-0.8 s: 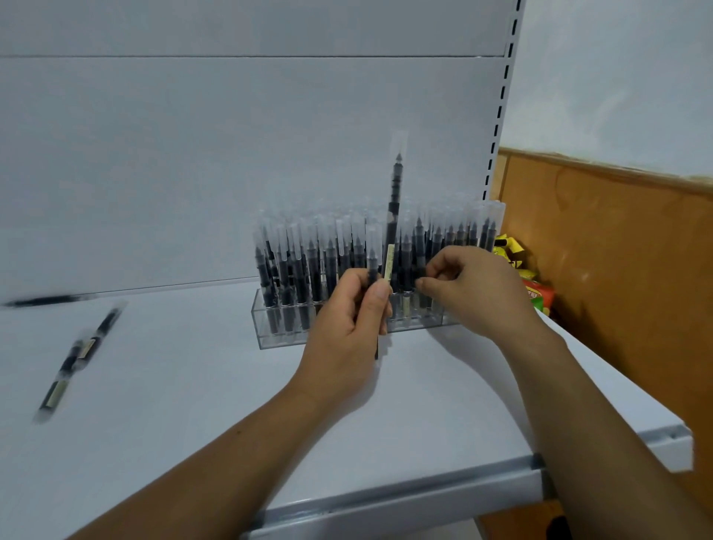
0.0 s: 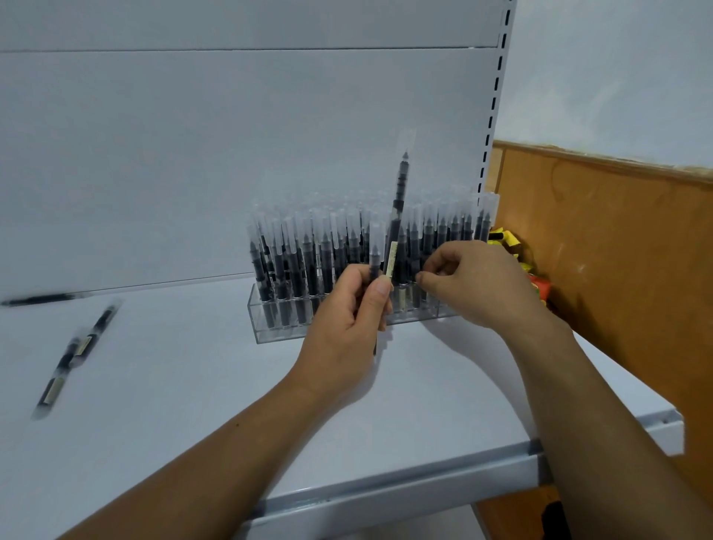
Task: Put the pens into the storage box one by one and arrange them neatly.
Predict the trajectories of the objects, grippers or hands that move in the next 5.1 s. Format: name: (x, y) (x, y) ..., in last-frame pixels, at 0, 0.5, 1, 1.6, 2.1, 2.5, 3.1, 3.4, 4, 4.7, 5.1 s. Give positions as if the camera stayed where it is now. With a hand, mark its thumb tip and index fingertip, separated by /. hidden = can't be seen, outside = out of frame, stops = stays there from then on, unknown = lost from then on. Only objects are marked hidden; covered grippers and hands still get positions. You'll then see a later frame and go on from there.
black pen with clear cap: (398, 212) (405, 215) (465, 195) (433, 255) hidden hidden hidden hidden hidden hidden hidden
black pen with clear cap: (374, 272) (380, 273) (381, 276) (383, 278) (388, 279) (481, 207) (451, 250) (450, 251) hidden hidden hidden
black pen with clear cap: (97, 330) (97, 330) (97, 330) (97, 330) (97, 330) (97, 330) (97, 330) (97, 330) (97, 330) (48, 322) (28, 290)
black pen with clear cap: (60, 374) (60, 374) (60, 374) (60, 374) (60, 374) (60, 374) (60, 374) (60, 374) (53, 351) (46, 330) outside
left hand: (388, 279)/(395, 297) (392, 281)/(395, 301) (393, 283)/(403, 295) (396, 282)/(403, 297) (401, 285)/(407, 300) (393, 304)/(393, 272) (382, 323)/(383, 286) (380, 320)/(389, 278) (73, 339)/(66, 352) (2, 331)/(23, 337) (3, 285)/(25, 296)
right hand: (415, 267)/(419, 268) (407, 245)/(402, 242) (457, 199)/(459, 201) (425, 261)/(435, 266) (393, 275)/(390, 273) (494, 178)/(498, 188) (442, 233)/(456, 240) (440, 233)/(455, 239) (158, 341)/(162, 349) (78, 344)/(76, 339) (4, 311)/(21, 306)

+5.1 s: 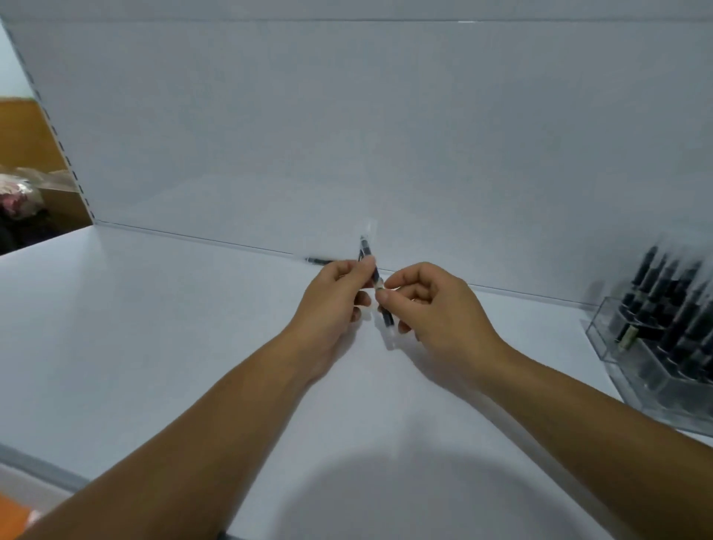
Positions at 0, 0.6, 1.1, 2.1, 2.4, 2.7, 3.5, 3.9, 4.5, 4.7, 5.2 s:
black pen with clear cap: (363, 263) (311, 244) (336, 235) outside outside outside outside outside outside outside outside
black pen with clear cap: (380, 289) (325, 275) (347, 254) outside outside outside outside outside outside outside outside
black pen with clear cap: (330, 262) (347, 269) (394, 293) outside outside outside outside hidden hidden hidden hidden
left hand: (371, 259)/(374, 272) (313, 240)/(323, 246) (339, 244)/(346, 241) outside outside outside outside outside outside outside outside
right hand: (379, 289)/(388, 287) (345, 263)/(351, 267) (403, 295)/(408, 318) outside outside outside outside outside outside outside outside

